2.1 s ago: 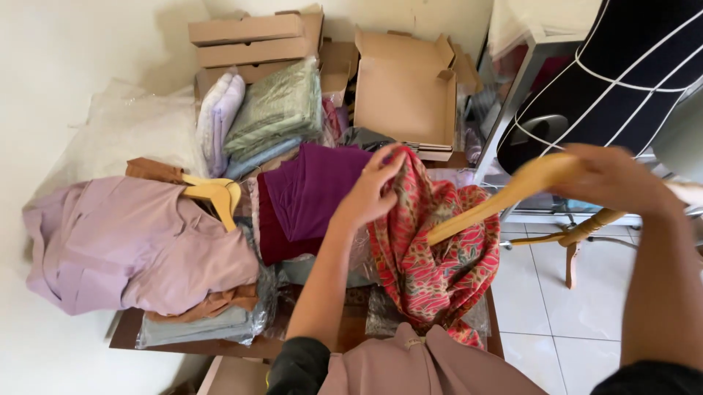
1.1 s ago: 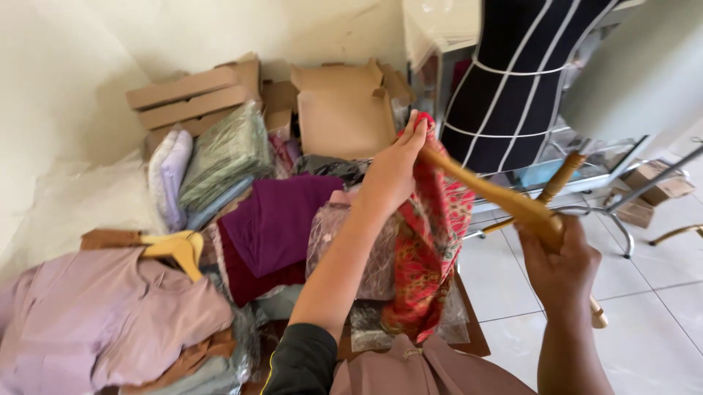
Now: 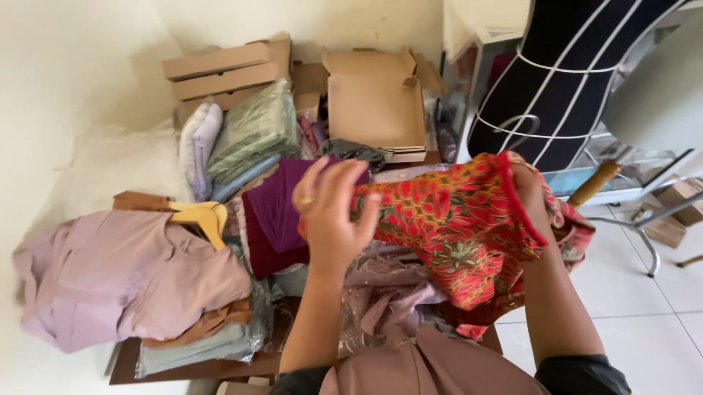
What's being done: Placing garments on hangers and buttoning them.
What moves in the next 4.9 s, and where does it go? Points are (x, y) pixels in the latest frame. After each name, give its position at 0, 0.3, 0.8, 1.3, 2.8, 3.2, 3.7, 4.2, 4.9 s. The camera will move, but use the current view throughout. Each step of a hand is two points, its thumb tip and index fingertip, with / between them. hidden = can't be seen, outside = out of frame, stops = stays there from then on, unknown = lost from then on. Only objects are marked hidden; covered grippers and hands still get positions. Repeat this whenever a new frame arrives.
red batik shirt: (461, 225) (407, 228) (389, 247) (395, 233) (394, 212) (368, 221) (370, 238) (377, 239) (379, 234)
wooden hanger: (443, 183) (414, 175) (382, 205) (371, 197) (395, 135) (356, 151) (344, 178) stops
left hand: (361, 192)/(341, 169) (372, 213)/(352, 197) (322, 227)/(311, 208) (322, 222)/(312, 205) (289, 199)/(287, 193) (246, 222)/(248, 220) (335, 234)/(333, 225) (351, 229)/(347, 223) (364, 228)/(365, 224)
right hand: (503, 169)/(491, 168) (423, 186)/(424, 159) (427, 209)/(407, 187) (474, 176)/(497, 164) (476, 166)/(483, 143) (429, 175)/(435, 157) (381, 206)/(386, 199) (379, 230)/(382, 226) (374, 231)/(375, 226)

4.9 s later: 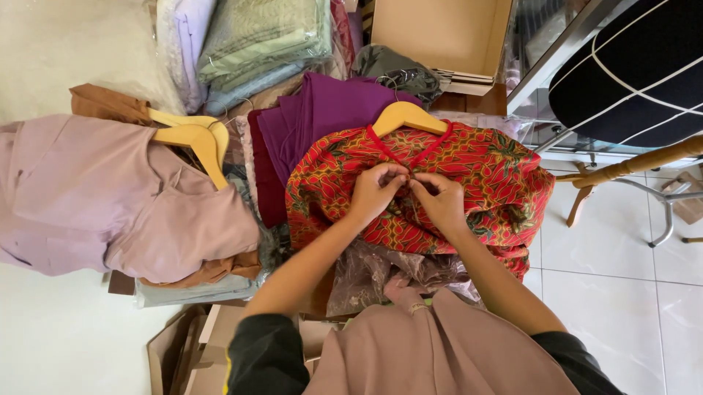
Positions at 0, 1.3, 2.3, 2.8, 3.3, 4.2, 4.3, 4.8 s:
red batik shirt: (420, 189) (421, 195) (420, 194) (419, 193) (418, 194) (424, 209) (424, 201) (430, 190)
wooden hanger: (404, 114) (404, 114) (404, 114) (404, 114) (404, 114) (407, 131) (419, 118) (458, 119)
left hand: (404, 178)/(406, 172) (396, 187)/(401, 187) (392, 191)/(394, 187) (396, 195)/(392, 189) (406, 197)/(392, 194) (335, 183)/(326, 165) (343, 187)/(337, 171) (421, 211)/(412, 188)
right hand: (414, 183)/(416, 176) (412, 193)/(415, 188) (405, 193)/(404, 187) (406, 192)/(405, 191) (421, 190)/(416, 189) (450, 160)/(461, 141) (458, 153)/(469, 135) (467, 162)/(473, 156)

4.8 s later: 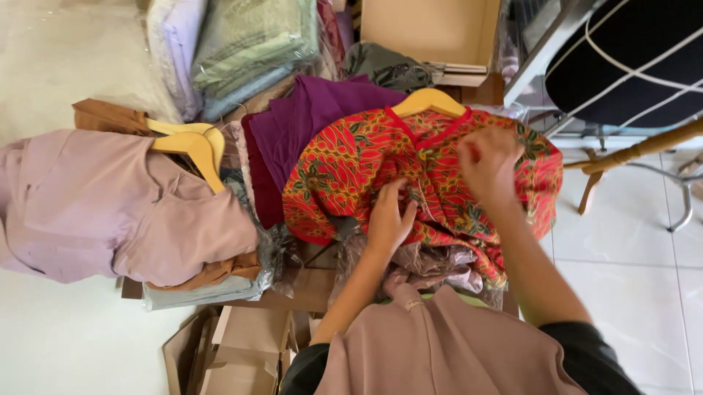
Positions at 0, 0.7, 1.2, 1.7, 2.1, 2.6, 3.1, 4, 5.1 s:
red batik shirt: (423, 181) (433, 175) (431, 167) (433, 169) (431, 171) (431, 172) (431, 174) (431, 171) (423, 174)
left hand: (415, 202)/(406, 180) (410, 232)/(409, 207) (422, 196)/(417, 186) (431, 203)/(427, 199) (429, 207)/(427, 191) (433, 195)/(431, 188) (432, 197)/(434, 190) (432, 194)/(431, 189) (453, 203)/(450, 197)
right hand: (460, 151)/(465, 143) (449, 209)/(455, 200) (447, 213)/(456, 198) (445, 198)/(449, 192) (458, 198)/(461, 191) (444, 194)/(447, 189) (444, 200)/(445, 193) (447, 197)/(446, 193) (508, 201)/(510, 189)

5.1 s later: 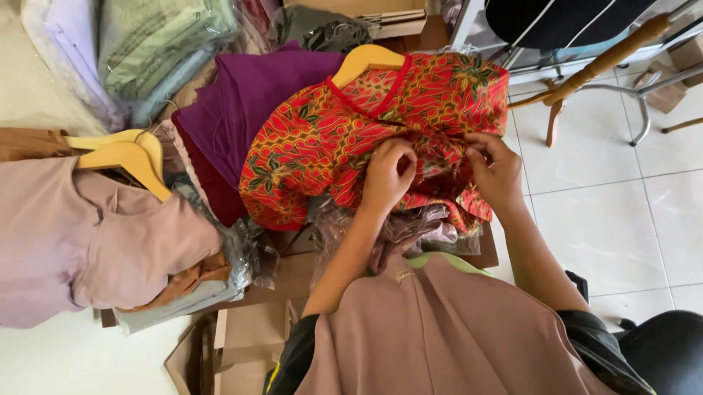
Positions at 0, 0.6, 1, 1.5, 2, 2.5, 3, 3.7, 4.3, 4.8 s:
red batik shirt: (379, 137) (376, 137) (375, 136) (375, 131) (379, 130) (377, 131) (378, 129) (378, 144) (311, 103) (329, 112)
wooden hanger: (369, 57) (369, 57) (369, 57) (369, 57) (369, 57) (369, 57) (369, 57) (361, 49) outside (303, 17)
left hand: (414, 162)/(409, 156) (414, 167)/(406, 164) (422, 174)/(420, 171) (420, 173)/(420, 167) (417, 177)/(415, 169) (411, 169)/(401, 154) (404, 173)/(397, 156) (266, 148)/(251, 137) (177, 142)/(142, 134) (355, 178)/(337, 158)
right hand: (469, 151)/(470, 138) (454, 165)/(455, 162) (433, 175)/(437, 168) (438, 178)/(432, 172) (426, 180)/(430, 172) (424, 181)/(427, 173) (426, 176)/(424, 173) (414, 74)/(421, 51) (344, 10)/outside (372, 53)/(373, 30)

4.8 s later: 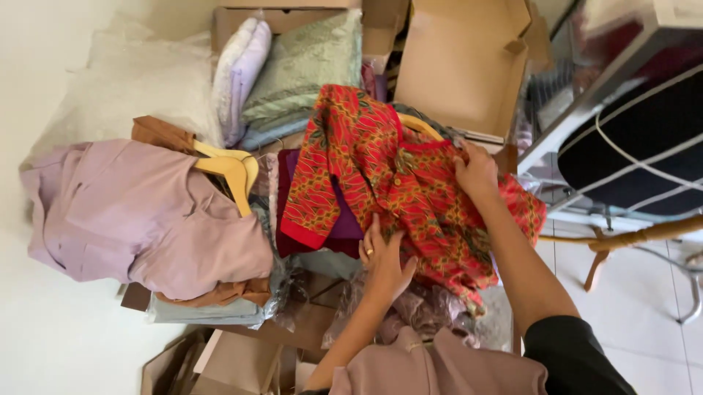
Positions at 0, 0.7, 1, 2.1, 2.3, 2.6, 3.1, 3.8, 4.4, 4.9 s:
red batik shirt: (406, 195) (423, 206) (425, 222) (413, 231) stops
wooden hanger: (415, 124) (431, 154) stops
left hand: (415, 259)/(403, 237) (396, 256)/(398, 253) (358, 247)/(367, 252) (386, 284)/(385, 264) (401, 293)/(401, 278) (390, 282)/(393, 271) (395, 265)/(392, 259) (399, 283)/(398, 269) (402, 283)/(404, 275) (403, 275)/(397, 263)
right hand: (455, 159)/(461, 142) (437, 299)/(447, 275) (435, 312)/(441, 301) (435, 282)/(434, 271) (404, 279)/(415, 269) (413, 270)/(417, 261) (419, 277)/(421, 269) (410, 287)/(409, 277) (414, 288)/(412, 280) (414, 284)/(416, 278)

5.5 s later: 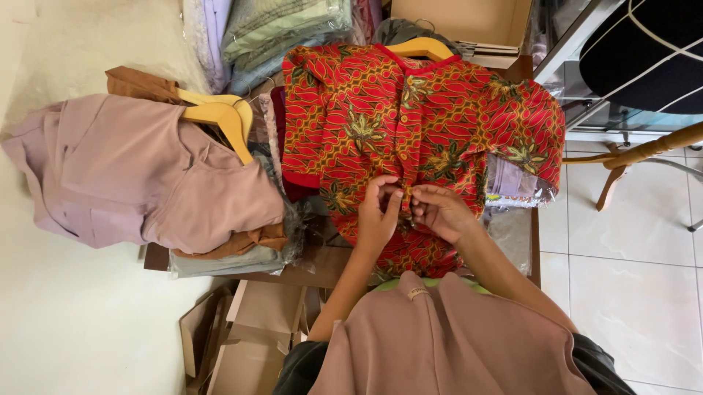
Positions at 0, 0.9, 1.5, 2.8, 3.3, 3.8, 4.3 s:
left hand: (402, 193)/(396, 181) (385, 208)/(381, 195) (417, 218)/(412, 214) (420, 213)/(417, 209) (421, 210)/(420, 205) (419, 205)/(419, 201) (420, 201)/(423, 195)
right hand: (419, 191)/(416, 192) (395, 220)/(419, 209) (444, 200)/(446, 188) (431, 217)/(434, 208) (433, 213)/(435, 205) (431, 213)/(431, 205) (431, 207)/(433, 200)

